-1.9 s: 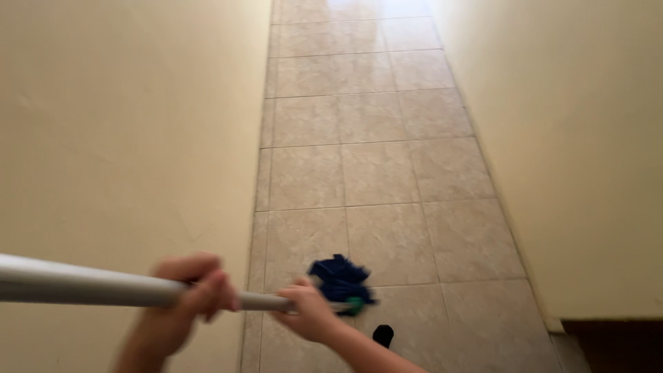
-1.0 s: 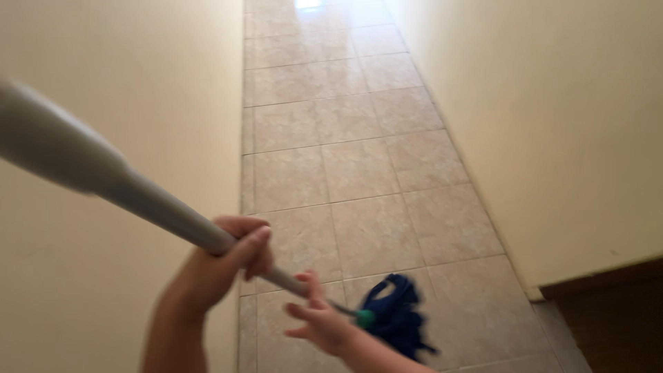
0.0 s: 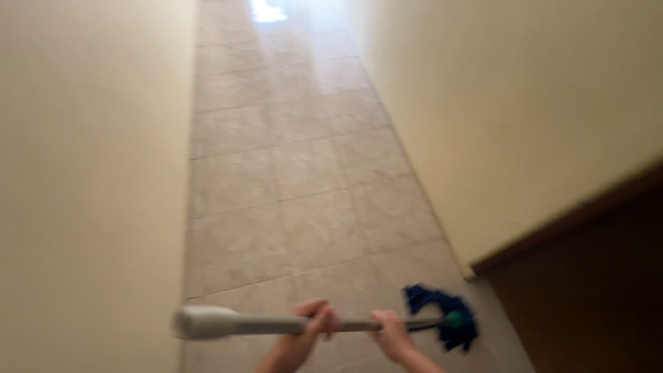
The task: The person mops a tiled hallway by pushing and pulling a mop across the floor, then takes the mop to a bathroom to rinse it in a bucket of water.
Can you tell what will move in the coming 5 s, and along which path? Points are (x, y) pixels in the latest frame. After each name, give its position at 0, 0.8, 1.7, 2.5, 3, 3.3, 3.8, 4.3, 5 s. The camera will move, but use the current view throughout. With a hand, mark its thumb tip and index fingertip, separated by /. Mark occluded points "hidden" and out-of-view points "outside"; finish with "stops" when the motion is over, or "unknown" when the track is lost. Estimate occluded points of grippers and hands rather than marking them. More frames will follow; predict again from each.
mop with grey handle and blue head: (358, 325) (241, 332) (438, 350) outside outside outside outside outside outside
left hand: (331, 310)/(332, 325) (265, 273)/(256, 307) (426, 334)/(426, 347) outside outside outside outside outside outside
right hand: (367, 326)/(370, 317) (226, 333)/(221, 321) (439, 351)/(438, 339) outside outside outside outside outside outside

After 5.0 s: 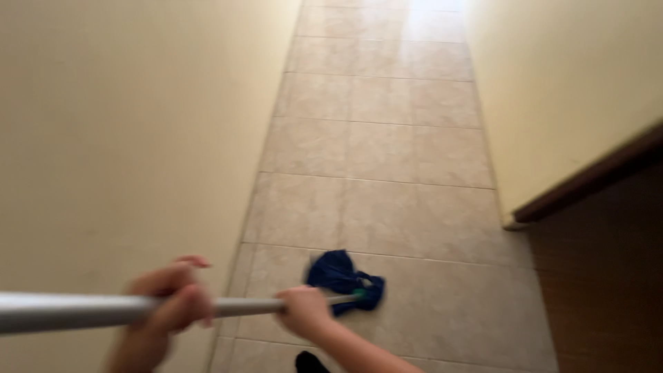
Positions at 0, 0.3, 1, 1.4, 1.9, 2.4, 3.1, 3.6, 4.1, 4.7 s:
mop with grey handle and blue head: (261, 306) (429, 322) (309, 288) (285, 323) outside outside outside outside outside outside
left hand: (200, 284)/(188, 307) (408, 313)/(406, 325) (345, 316)/(326, 326) (270, 304)/(256, 328) outside outside outside outside outside outside
right hand: (277, 309)/(278, 307) (439, 319)/(441, 315) (276, 299)/(274, 280) (291, 328)/(292, 319) (449, 365)/(458, 365) outside/(272, 365) outside outside outside outside

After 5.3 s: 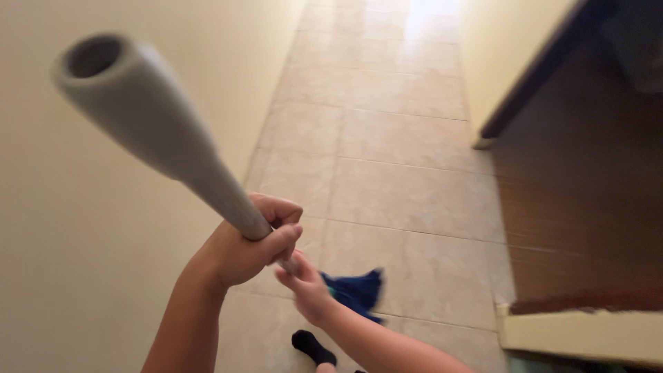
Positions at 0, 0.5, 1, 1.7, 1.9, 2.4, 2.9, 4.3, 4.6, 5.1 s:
mop with grey handle and blue head: (285, 262) (203, 276) (399, 308) (573, 229) (646, 304) outside hidden hidden hidden hidden
left hand: (298, 234)/(276, 249) (220, 273)/(206, 282) (383, 296)/(374, 308) (329, 177)/(352, 169) (347, 178)/(377, 172) (619, 372)/outside outside unknown
right hand: (279, 271)/(274, 252) (227, 287)/(225, 281) (396, 304)/(400, 297) (557, 208)/(569, 215) outside unknown

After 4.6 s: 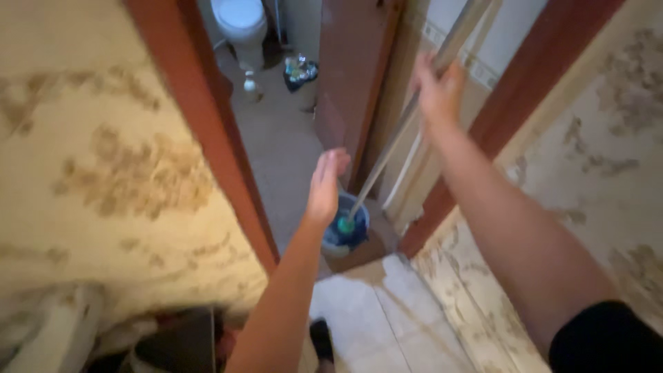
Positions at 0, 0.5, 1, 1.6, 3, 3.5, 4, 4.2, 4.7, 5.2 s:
mop with grey handle and blue head: (416, 103) (378, 143) (350, 141) (349, 159) (366, 242) (372, 221) (368, 194) (372, 193) (369, 203) (368, 187)
left hand: (330, 159)/(342, 154) (323, 188)/(333, 191) (301, 195)/(310, 199) (339, 189)/(337, 187) (363, 221)/(376, 220) (330, 210)/(346, 205) (351, 195)/(361, 181) (352, 189)/(363, 176) (348, 186)/(344, 193) (329, 172)/(343, 168)
right hand: (422, 57)/(429, 59) (352, 169)/(350, 173) (327, 156)/(330, 163) (329, 173)/(334, 179) (356, 246)/(359, 246) (373, 230)/(370, 234) (355, 177)/(333, 196) (343, 176)/(333, 188) (319, 194)/(311, 180) (329, 177)/(327, 185)

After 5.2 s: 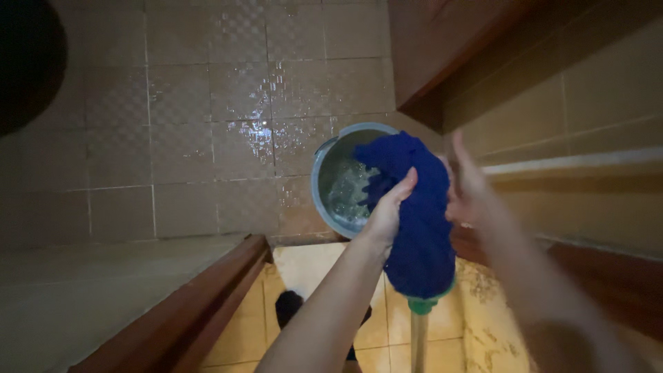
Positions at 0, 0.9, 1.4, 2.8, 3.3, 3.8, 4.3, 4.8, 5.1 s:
mop with grey handle and blue head: (421, 275) (425, 278) (392, 256) (443, 272) (475, 216) outside hidden hidden hidden
left hand: (412, 170)/(442, 189) (451, 219)/(428, 207) (444, 217)/(430, 211) (534, 105)/(488, 81) (568, 146)/(560, 82) outside unknown
right hand: (401, 177)/(399, 166) (414, 185)/(413, 162) (417, 194)/(418, 180) (420, 303)/(411, 304) (465, 218)/(471, 227) (405, 198)/(444, 184) (138, 203)/(169, 168) unknown

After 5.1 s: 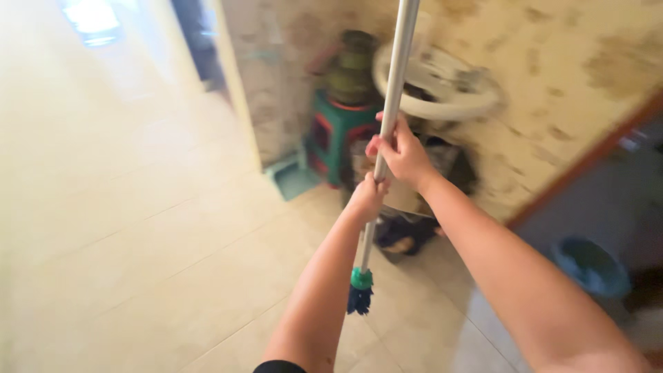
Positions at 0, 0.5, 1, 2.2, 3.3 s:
mop with grey handle and blue head: (385, 140) (205, 139) (41, 169) (138, 251) outside
left hand: (386, 181)/(379, 183) (225, 177)/(225, 174) (61, 204)/(73, 201) (104, 245)/(116, 246) outside
right hand: (375, 137)/(379, 113) (203, 168)/(199, 142) (39, 197)/(28, 166) (155, 252)/(158, 249) outside

